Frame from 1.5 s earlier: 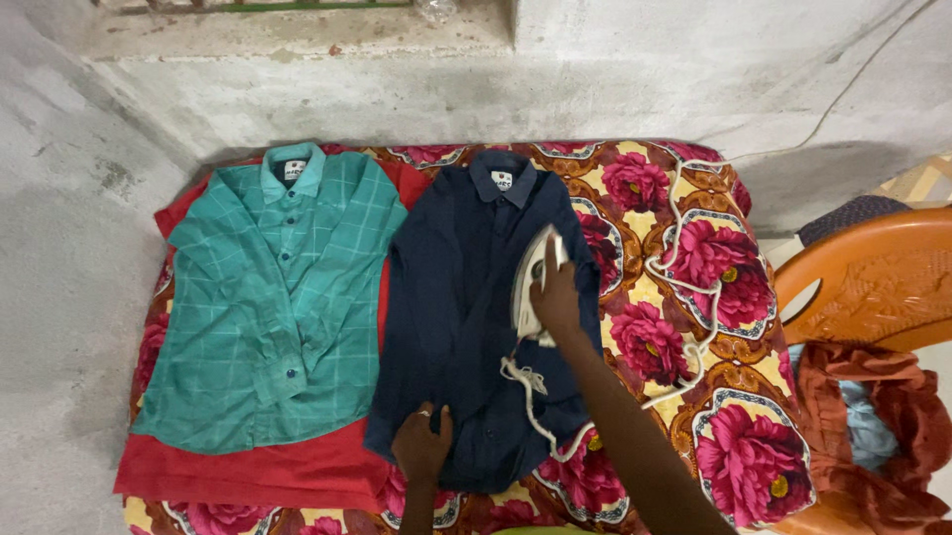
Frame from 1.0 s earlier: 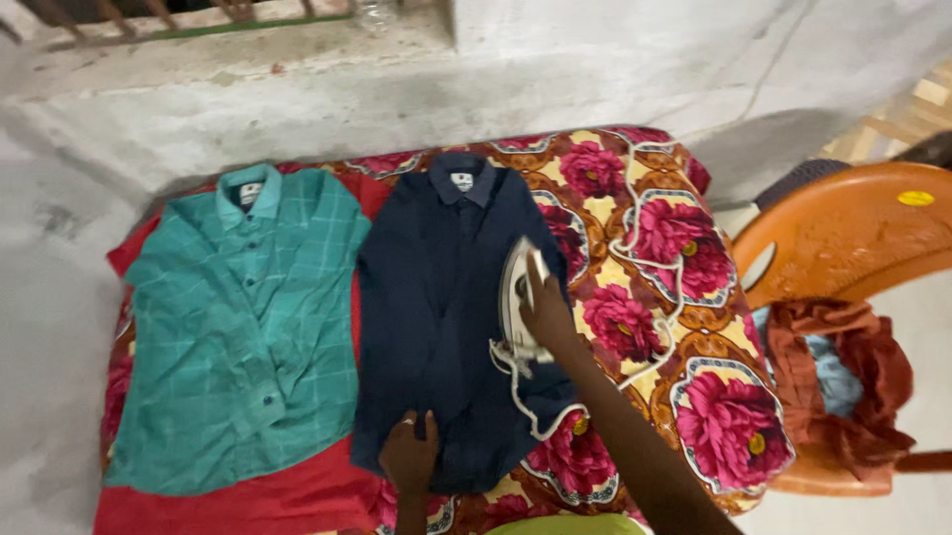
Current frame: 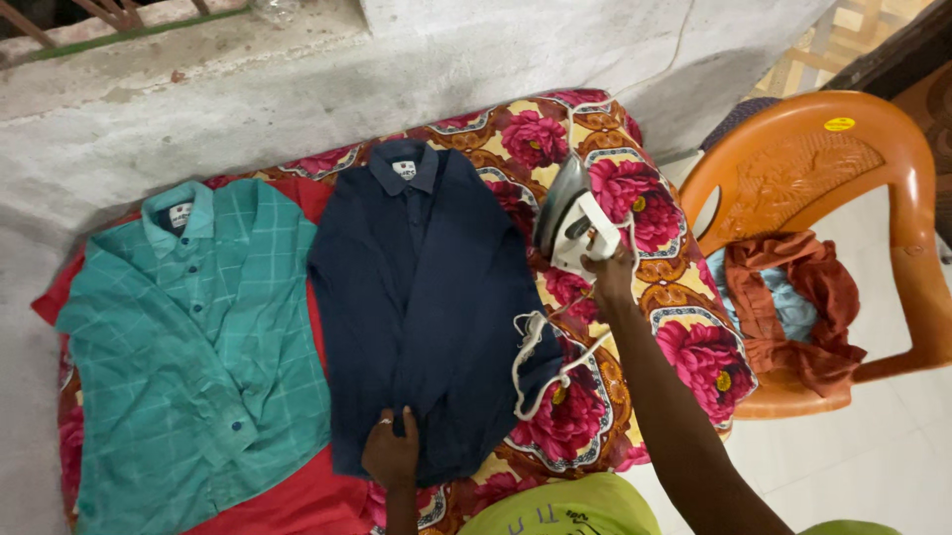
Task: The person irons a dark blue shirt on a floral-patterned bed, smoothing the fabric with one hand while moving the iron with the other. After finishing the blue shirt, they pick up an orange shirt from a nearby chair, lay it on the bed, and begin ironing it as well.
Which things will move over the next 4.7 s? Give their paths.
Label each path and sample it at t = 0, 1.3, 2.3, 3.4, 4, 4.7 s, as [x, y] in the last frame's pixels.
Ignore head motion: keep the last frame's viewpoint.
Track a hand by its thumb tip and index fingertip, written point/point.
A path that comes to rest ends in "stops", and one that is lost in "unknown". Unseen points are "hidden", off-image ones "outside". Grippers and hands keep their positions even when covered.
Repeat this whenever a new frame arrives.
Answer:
white electric iron: [577, 226] [574, 262] stops
dark blue shirt: [424, 312] [424, 312] [422, 284] [423, 324] [255, 520] [127, 352]
left hand: [404, 410]/[389, 413] [404, 407]/[391, 395] [331, 237]/[307, 231] [314, 300]/[313, 266] outside outside
right hand: [583, 258]/[593, 238] [523, 340]/[522, 325] [459, 227]/[477, 196] [430, 221]/[432, 195] [305, 452]/[281, 425] [164, 202]/[178, 155]

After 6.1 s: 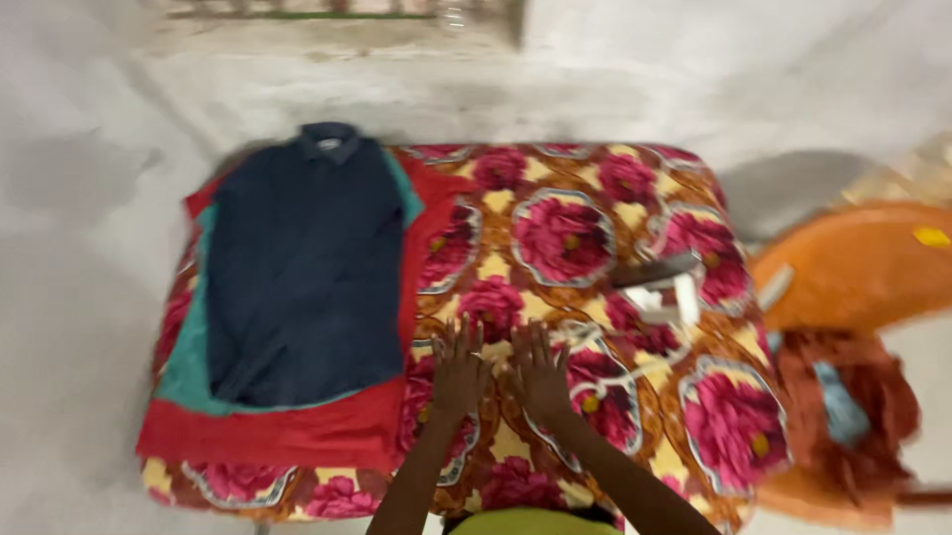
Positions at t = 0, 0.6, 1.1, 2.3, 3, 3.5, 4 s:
orange shirt: [848, 409] [848, 409] [848, 409] [899, 377] [827, 398] [742, 390] [562, 463]
left hand: [490, 360]/[478, 324] [650, 383]/[658, 345] [759, 422]/[784, 391] [821, 428]/[823, 375] [751, 394]/[762, 366] [624, 309]/[656, 284] [396, 261]/[429, 236]
right hand: [509, 368]/[517, 330] [679, 397]/[716, 369] [768, 439]/[809, 427] [876, 444]/[884, 432] [807, 466]/[894, 460] [777, 494]/[824, 442] outside/[676, 503]

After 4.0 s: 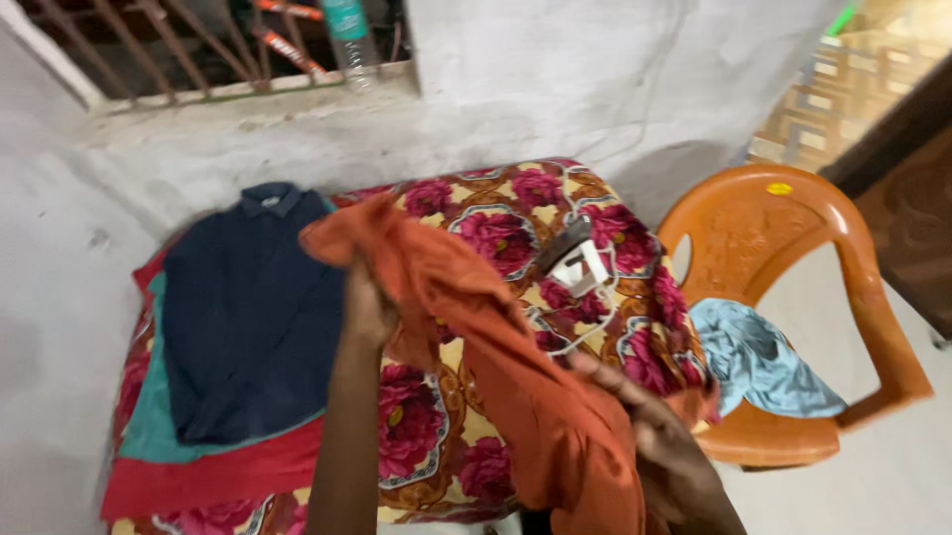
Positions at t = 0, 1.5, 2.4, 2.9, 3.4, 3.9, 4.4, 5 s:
orange shirt: [498, 349] [423, 277] [409, 269] [408, 247] [445, 275] [444, 284] [419, 231] [429, 261]
left hand: [363, 241]/[388, 223] [396, 289]/[403, 276] [295, 264]/[304, 243] [298, 124]/[293, 100] [418, 288]/[401, 287] [415, 358]/[395, 345] [304, 289]/[284, 288] [406, 339]/[378, 327]
right hand: [637, 438]/[588, 364] [362, 337]/[350, 309] [550, 276]/[539, 259] [522, 191]/[527, 194] [501, 302]/[511, 277] [510, 379]/[515, 349] [414, 356]/[406, 329] [518, 346]/[530, 329]

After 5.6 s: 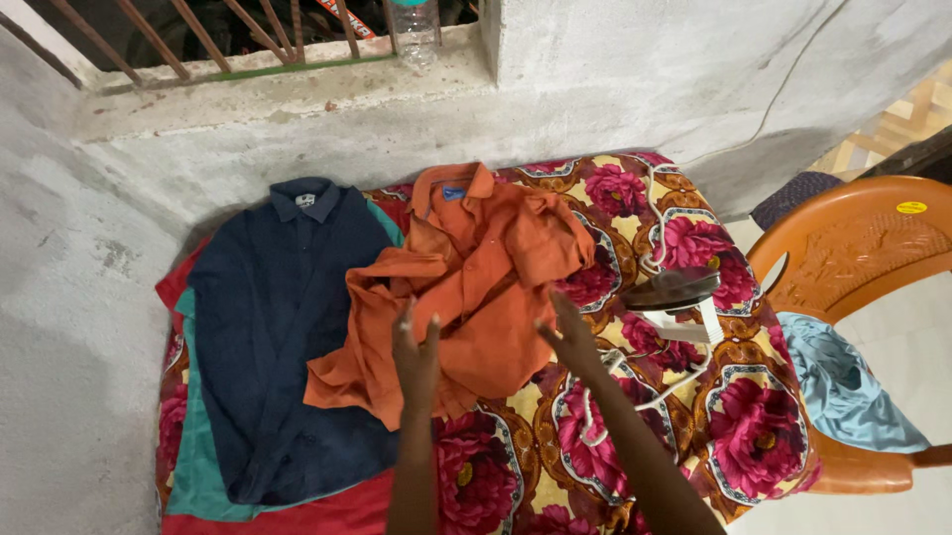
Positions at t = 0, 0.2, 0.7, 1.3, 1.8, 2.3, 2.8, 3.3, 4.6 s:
orange shirt: [461, 294] [457, 294] [464, 298] [493, 319] [500, 344] [491, 343] [500, 343] stops
left hand: [435, 315]/[411, 296] [446, 360]/[427, 349] [453, 386]/[417, 353] [411, 387]/[401, 367] [494, 462]/[481, 436] [413, 362]/[402, 334] [313, 361]/[295, 340] [469, 319]/[448, 293] [458, 241]/[434, 215]
right hand: [537, 326]/[554, 288] [537, 356]/[564, 332] [560, 335]/[554, 333] [622, 329]/[659, 276] [620, 412]/[607, 393] [557, 370]/[537, 348] [607, 359]/[581, 338] [571, 265]/[577, 238] [544, 214]/[560, 193]

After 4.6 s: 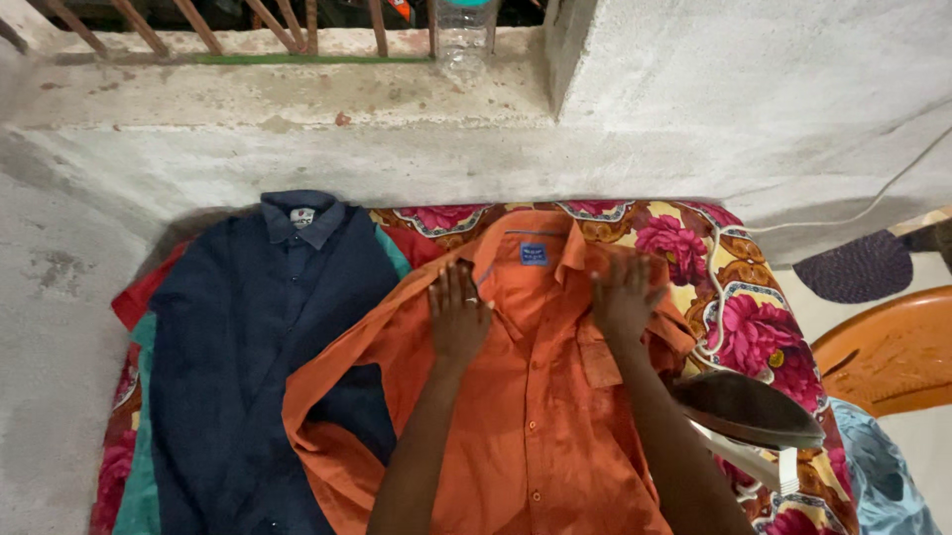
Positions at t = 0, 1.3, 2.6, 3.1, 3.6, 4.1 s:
white electric iron: [748, 425] [748, 425] [770, 421] [777, 436] [794, 463] [794, 463]
orange shirt: [528, 379] [528, 379] [528, 379] [528, 379] [528, 379] [534, 403]
left hand: [490, 303]/[465, 269] [476, 396]/[452, 361] [534, 445]/[521, 404] [535, 441]/[516, 399] [609, 434]/[599, 388] [609, 459]/[604, 411]
right hand: [595, 278]/[617, 253] [585, 400]/[611, 365] [805, 453]/[823, 453] [804, 466]/[830, 470] [704, 416]/[728, 395] [737, 308]/[744, 292]

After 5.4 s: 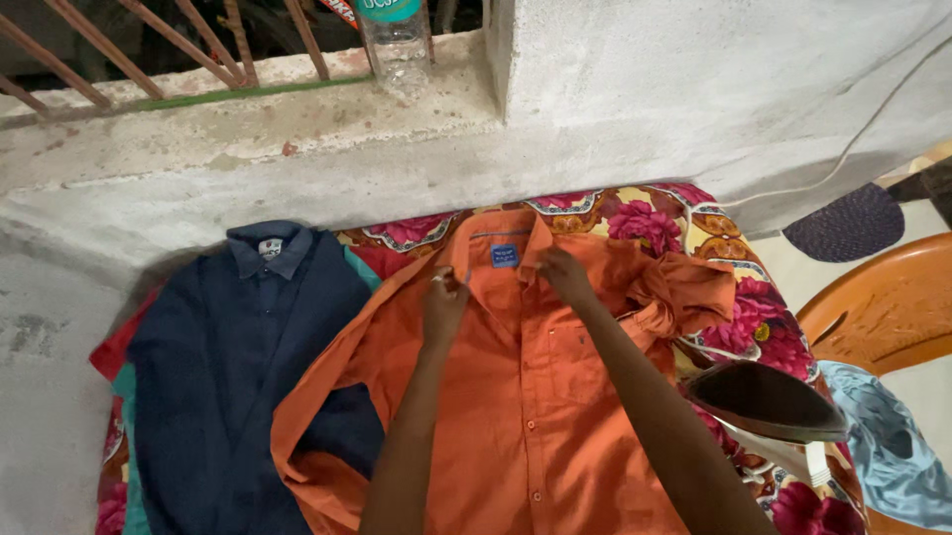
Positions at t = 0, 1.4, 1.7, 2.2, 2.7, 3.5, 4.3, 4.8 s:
orange shirt: [524, 379] [528, 392] [528, 392] [528, 392] [528, 392] [499, 395] [501, 397] [514, 393]
left hand: [468, 281]/[452, 268] [487, 420]/[463, 385] [497, 451]/[476, 415] [515, 495]/[499, 457] outside/[490, 524] outside outside outside
right hand: [535, 262]/[532, 251] [535, 426]/[544, 385] [546, 454]/[555, 412] [561, 494]/[564, 450] outside/[720, 519] outside outside outside

